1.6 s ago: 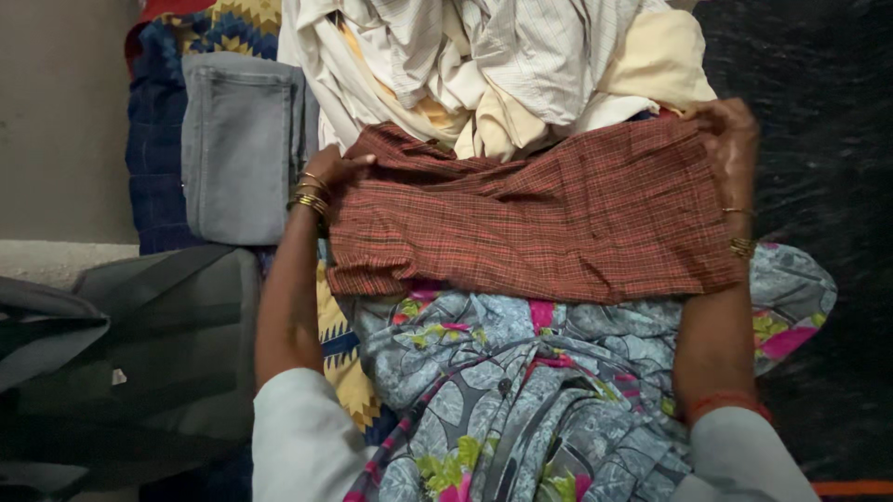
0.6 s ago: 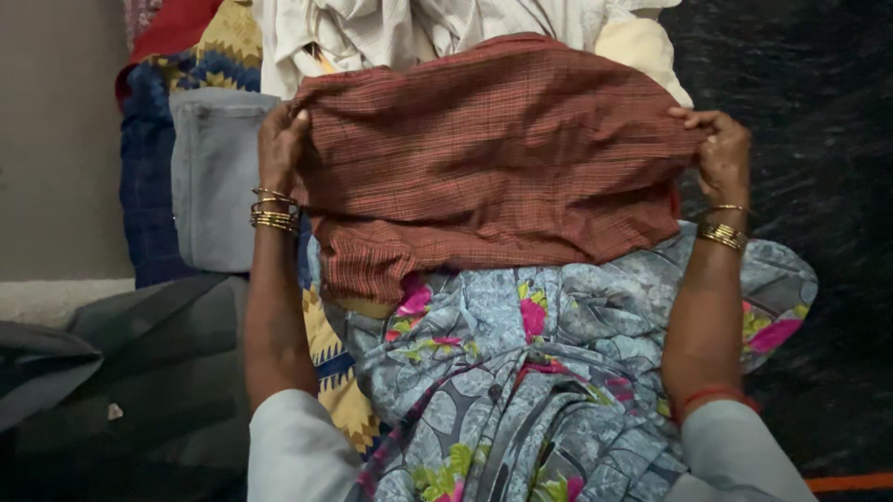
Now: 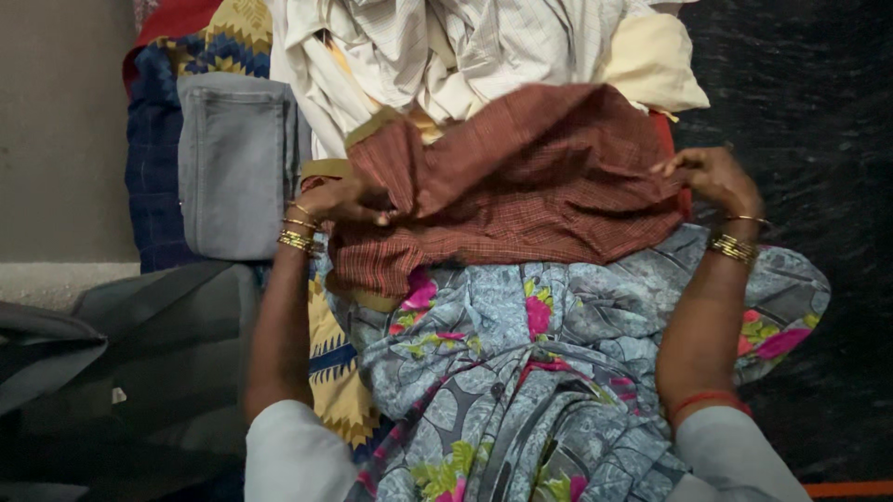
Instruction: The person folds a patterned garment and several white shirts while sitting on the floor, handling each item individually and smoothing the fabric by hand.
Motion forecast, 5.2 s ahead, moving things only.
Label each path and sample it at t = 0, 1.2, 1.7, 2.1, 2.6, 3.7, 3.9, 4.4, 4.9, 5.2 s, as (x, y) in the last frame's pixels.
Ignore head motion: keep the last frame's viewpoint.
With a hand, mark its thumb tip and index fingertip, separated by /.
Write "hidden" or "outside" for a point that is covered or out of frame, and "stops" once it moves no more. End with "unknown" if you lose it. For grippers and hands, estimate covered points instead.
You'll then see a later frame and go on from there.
red plaid shirt: (509, 188) (497, 153) (494, 150) (479, 163) (489, 163) (462, 167) (465, 165) (468, 159) (474, 173) (476, 175)
left hand: (376, 215)/(381, 198) (324, 95)/(282, 74) (348, 215)/(345, 189) (310, 295)/(311, 286) (331, 167)/(318, 177) (270, 149)/(262, 137) (281, 154)/(264, 151) (501, 255)/(515, 222) (491, 286)/(516, 261) (576, 274)/(608, 242)
right hand: (684, 173)/(675, 171) (693, 144)/(683, 138) (678, 133)/(683, 119) (661, 138)/(669, 122) (669, 144)/(676, 127) (656, 141)/(661, 125) (653, 145)/(661, 122) (660, 141)/(674, 121) (667, 132)/(682, 111) (671, 131)/(684, 112)

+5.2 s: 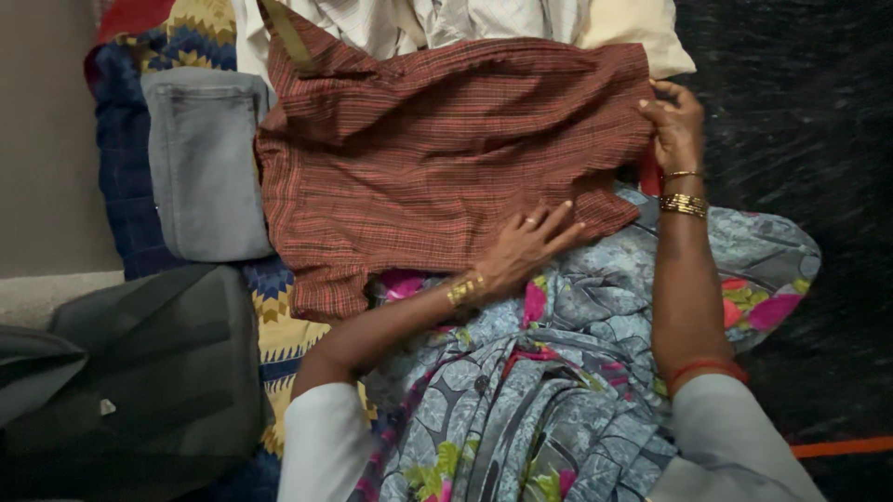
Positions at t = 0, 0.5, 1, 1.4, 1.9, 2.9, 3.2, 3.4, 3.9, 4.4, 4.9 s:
red plaid shirt: (446, 160) (455, 155) (442, 154) (456, 156) (457, 150) (474, 153) (476, 155) (477, 152) (477, 153) (457, 154) (442, 149)
left hand: (551, 256)/(581, 220) (548, 248)/(576, 231) (512, 152)/(518, 109) (497, 65)/(489, 35) (460, 48)/(460, 28) outside outside outside outside outside (467, 32)/outside
right hand: (642, 104)/(655, 83) (635, 113)/(646, 91) (628, 123)/(641, 91) (628, 131)/(640, 88) (634, 116)/(653, 52) (635, 109)/(654, 65) (632, 113)/(647, 70) (638, 108)/(646, 69) (634, 115)/(648, 69) (634, 120)/(640, 76) (625, 120)/(635, 81)

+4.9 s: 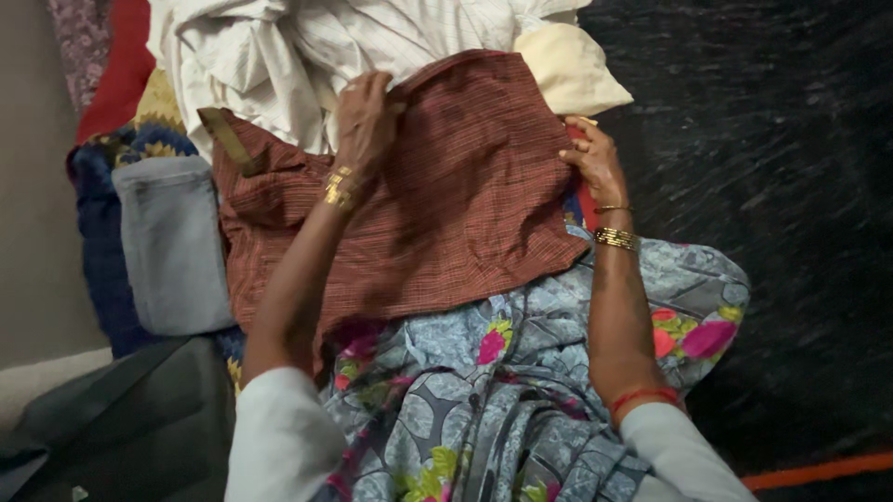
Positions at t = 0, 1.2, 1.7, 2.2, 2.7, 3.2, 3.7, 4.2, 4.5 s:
left hand: (403, 100)/(388, 75) (262, 111)/(259, 105) (479, 238)/(488, 202) (561, 147)/(583, 101) (552, 135)/(556, 126) (535, 98)/(532, 93) (562, 145)/(559, 134) (561, 144)/(566, 120) (543, 150)/(553, 112)
right hand: (561, 156)/(565, 120) (559, 158)/(564, 123) (559, 151)/(564, 117) (555, 134)/(552, 131) (549, 146)/(569, 106) (559, 220)/(548, 177) (594, 259)/(572, 218) (594, 257)/(567, 233) (596, 259)/(576, 238)

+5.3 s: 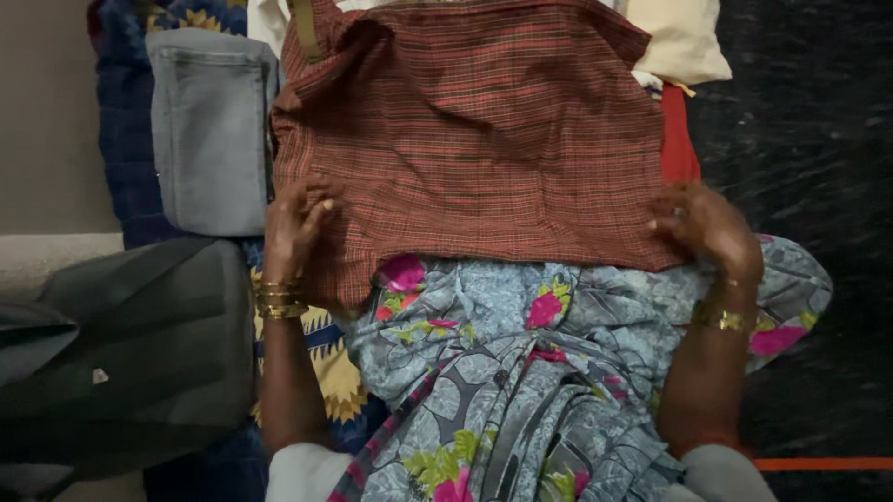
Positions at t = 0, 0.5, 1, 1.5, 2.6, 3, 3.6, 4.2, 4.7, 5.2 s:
red plaid shirt: (472, 139) (482, 141) (470, 151) (469, 132) (461, 118) (454, 119) (457, 120) (454, 116) (479, 106) (510, 108)
left hand: (330, 203)/(325, 182) (315, 211)/(298, 185) (304, 270)/(300, 276) (273, 201)/(283, 186) (327, 138)/(330, 136) (284, 163)/(259, 160) (301, 166)/(273, 156) (286, 162)/(269, 156) (335, 30)/outside (367, 14)/(388, 2)
right hand: (654, 230)/(658, 209) (659, 200)/(637, 188) (630, 275)/(617, 252) (654, 209)/(654, 200) (367, 188)/(357, 121) (382, 135)/(360, 117) (384, 120)/(354, 98) (410, 177)/(367, 161) (580, 39)/(577, 15) (618, 51)/(626, 0)

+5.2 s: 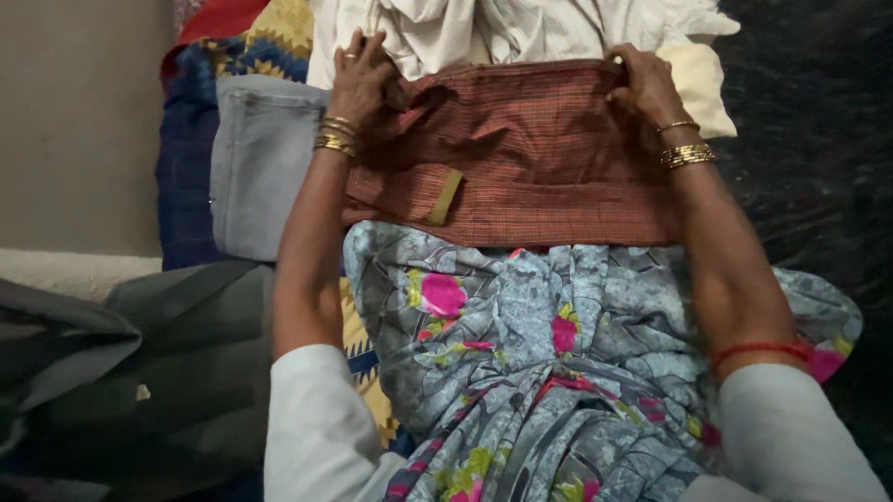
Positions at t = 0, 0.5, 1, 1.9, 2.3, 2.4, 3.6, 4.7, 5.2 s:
red plaid shirt: (509, 153) (504, 181) (492, 186) (499, 197) (497, 200) (496, 200) (503, 198) (508, 190) (588, 188)
left hand: (374, 78)/(394, 66) (334, 150)/(344, 143) (356, 192)/(361, 183) (350, 173)/(351, 157) (355, 198)/(365, 174) (361, 201)/(368, 193) (323, 210)/(331, 206) (378, 205)/(374, 182) (632, 237)/(641, 191)
right hand: (609, 98)/(612, 54) (643, 139)/(639, 132) (623, 183)/(615, 164) (436, 183)/(428, 169) (418, 227)/(408, 207) (417, 239)/(405, 217) (445, 207)/(456, 180) (443, 201)/(451, 176) (638, 169)/(599, 157)

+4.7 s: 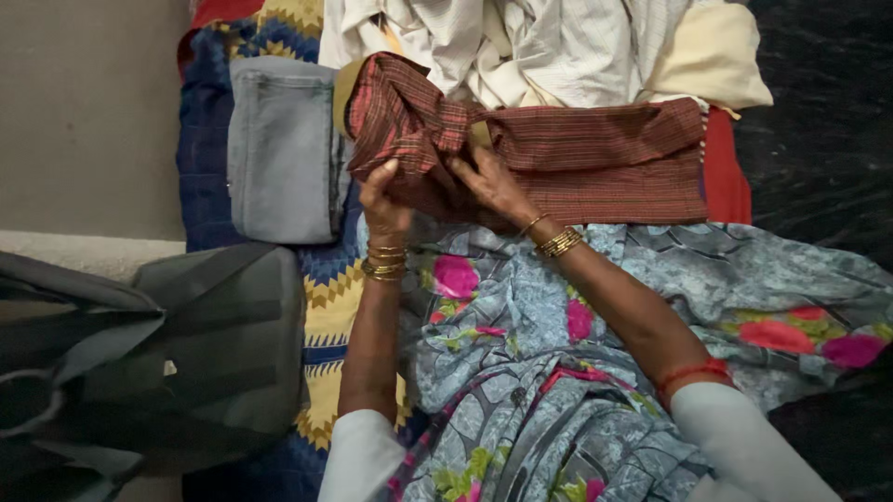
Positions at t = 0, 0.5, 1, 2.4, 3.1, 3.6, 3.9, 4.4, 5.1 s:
red plaid shirt: (523, 153) (609, 149) (649, 169) (627, 156) (572, 157) (451, 213) (424, 228) (324, 253) (293, 338)
left hand: (388, 167)/(384, 143) (655, 200)/(666, 150) (605, 137)/(605, 104) (559, 164)/(538, 147) (540, 163)/(533, 140) (392, 228)/(383, 203) (369, 247)/(364, 216) (272, 294)/(254, 259) (292, 393)/(275, 388)
right hand: (455, 166)/(464, 141) (663, 129)/(622, 118) (733, 167)/(697, 154) (690, 133)/(705, 118) (624, 139)/(637, 114) (542, 179)/(548, 157) (493, 203)/(489, 182) (407, 212)/(401, 190) (299, 272)/(270, 256)

